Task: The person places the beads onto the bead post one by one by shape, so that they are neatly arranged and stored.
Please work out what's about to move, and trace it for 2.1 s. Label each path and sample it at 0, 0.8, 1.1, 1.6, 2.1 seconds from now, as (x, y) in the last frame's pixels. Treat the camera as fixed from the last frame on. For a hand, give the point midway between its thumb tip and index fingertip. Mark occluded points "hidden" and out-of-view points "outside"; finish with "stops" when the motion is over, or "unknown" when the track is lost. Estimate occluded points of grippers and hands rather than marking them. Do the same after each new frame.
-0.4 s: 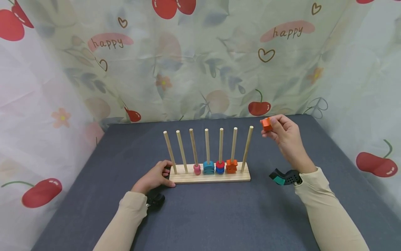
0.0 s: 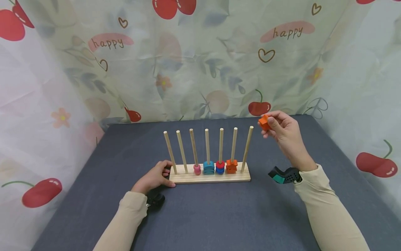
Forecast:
orange star-shaped bead: (264, 123) (244, 115) (239, 123) (235, 131) (234, 143)
right hand: (262, 118) (241, 112) (237, 123) (233, 133) (233, 145)

